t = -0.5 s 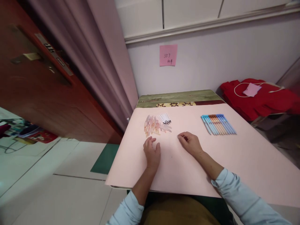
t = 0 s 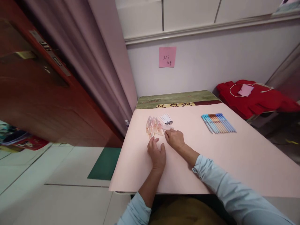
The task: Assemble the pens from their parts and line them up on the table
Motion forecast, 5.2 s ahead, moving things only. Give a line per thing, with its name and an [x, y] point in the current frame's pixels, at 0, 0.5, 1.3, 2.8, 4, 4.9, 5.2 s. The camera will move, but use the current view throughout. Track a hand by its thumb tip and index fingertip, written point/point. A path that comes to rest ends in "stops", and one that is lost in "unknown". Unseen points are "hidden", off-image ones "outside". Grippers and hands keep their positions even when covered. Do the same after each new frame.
left hand: [161, 144]/[159, 140] [163, 145]/[161, 140] [164, 145]/[162, 140] [160, 143]/[158, 140] [157, 120]/[157, 119] [169, 131]/[173, 128] [169, 131]/[173, 129]
right hand: [166, 133]/[167, 135] [165, 134]/[167, 135] [165, 134]/[166, 135] [170, 121]/[172, 121] [184, 122]/[182, 120] stops

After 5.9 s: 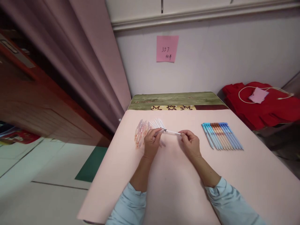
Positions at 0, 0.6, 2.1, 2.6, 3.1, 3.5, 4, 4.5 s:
white pen refill with black tip: [173, 133] [169, 135] [192, 132] [185, 135] [187, 135] [187, 135] [182, 137] [172, 137]
translucent pale pink pen grip section: [158, 133] [160, 135] [172, 139] [174, 142] [172, 143] [172, 142] [178, 144] [172, 141]
left hand: [161, 133]/[162, 130] [165, 135]/[163, 132] [172, 140]/[171, 139] [175, 143]/[174, 141] [174, 142]/[173, 141] [175, 143]/[173, 141] [180, 147]/[179, 144] [175, 142]/[174, 140]
right hand: [182, 134]/[180, 134] [178, 136]/[175, 135] [186, 133]/[185, 134] [181, 136]/[182, 137] [184, 135]/[185, 137] [183, 135]/[184, 137] [180, 138]/[180, 141] [182, 137]/[180, 138]

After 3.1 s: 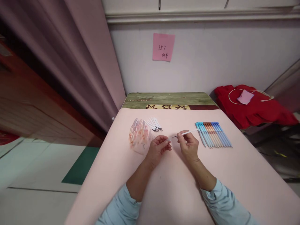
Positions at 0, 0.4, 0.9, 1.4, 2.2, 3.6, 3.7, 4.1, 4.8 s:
white pen refill with black tip: [182, 134] [182, 134] [177, 136] [167, 136] [166, 138] [170, 132] stops
translucent pale pink pen grip section: [167, 142] [168, 141] [173, 143] [167, 140] [168, 141] [170, 137] [170, 136] [169, 138] [169, 140]
pale pink upper pen barrel: hidden hidden hidden hidden hidden hidden [135, 125] [130, 115] [152, 130]
left hand: [169, 141]/[168, 140] [170, 142]/[168, 140] [175, 146]/[174, 143] [170, 141]/[169, 139] [170, 143]/[167, 141] unknown
right hand: [179, 134]/[179, 136] [178, 134]/[179, 136] [175, 137]/[175, 140] [176, 136]/[175, 137] [169, 144]/[170, 143] [171, 140]/[170, 139] [171, 140]/[169, 140] [171, 140]/[169, 140] [170, 142]/[165, 140]

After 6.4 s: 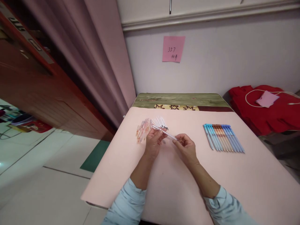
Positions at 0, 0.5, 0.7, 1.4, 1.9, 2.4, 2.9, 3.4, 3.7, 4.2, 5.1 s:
translucent pale pink pen grip section: [174, 139] [172, 137] [172, 138] [171, 138] [172, 139] [171, 139] [171, 140] [171, 137] [170, 138] [198, 139] [205, 136]
pale pink upper pen barrel: [159, 129] [160, 129] [159, 129] [159, 129] [160, 129] [161, 128] [161, 129] [164, 128] [165, 128] [195, 126] [203, 128]
left hand: [163, 131]/[161, 129] [164, 131]/[163, 130] [164, 131]/[163, 130] [164, 131]/[164, 131] [164, 132]/[164, 131] [164, 132]/[164, 131] [165, 132]/[165, 132] [168, 132]/[165, 132] [169, 133]/[167, 131] [171, 149]/[171, 147] [174, 154]/[173, 155]
right hand: [174, 140]/[177, 139] [174, 140]/[173, 139] [173, 140]/[174, 142] [172, 141]/[173, 142] [176, 139]/[172, 146] [175, 138]/[173, 147] [171, 142]/[173, 144] [172, 141]/[172, 140] [172, 142]/[171, 140] [198, 140]/[199, 140] [206, 138]/[208, 140]

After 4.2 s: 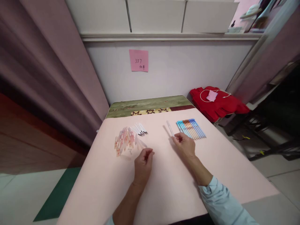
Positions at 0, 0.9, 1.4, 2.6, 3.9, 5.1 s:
translucent pale pink pen grip section: [173, 137] [179, 133] [180, 134] [181, 138] stops
pale pink upper pen barrel: [169, 126] [176, 127] stops
white pen refill with black tip: hidden hidden hidden [149, 129] [161, 129] [160, 131]
left hand: [153, 153]/[152, 151] [156, 157]/[155, 158] [156, 157]/[156, 158] [156, 158]/[157, 160] [136, 148]/[136, 148] [146, 147]/[146, 151]
right hand: [174, 137]/[175, 137] [180, 135]/[182, 135] [178, 134]/[182, 136] [152, 132]/[153, 135] [158, 136]/[158, 135] [158, 135]/[158, 135]

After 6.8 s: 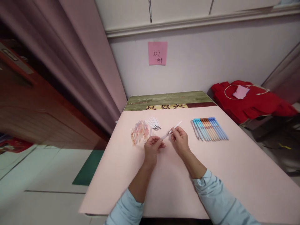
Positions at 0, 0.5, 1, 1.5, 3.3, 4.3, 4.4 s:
white pen refill with black tip: [175, 128] [172, 129] [158, 135] [153, 134] [163, 128] [156, 134] [156, 134]
translucent pale pink pen grip section: [164, 138] [167, 139] [159, 137] [156, 138] [164, 132] [160, 137] [159, 137]
pale pink upper pen barrel: hidden hidden hidden hidden [132, 124] [143, 125] [143, 125]
left hand: [163, 139]/[160, 140] [167, 144]/[167, 142] [163, 140]/[160, 139] [160, 140]/[158, 140] [133, 118]/[132, 121] [140, 122]/[141, 124] [140, 122]/[141, 124]
right hand: [172, 129]/[173, 133] [171, 130]/[170, 132] [169, 133]/[167, 132] [160, 142]/[161, 137] [165, 135]/[164, 133] [163, 141]/[160, 139] [163, 141]/[160, 140]

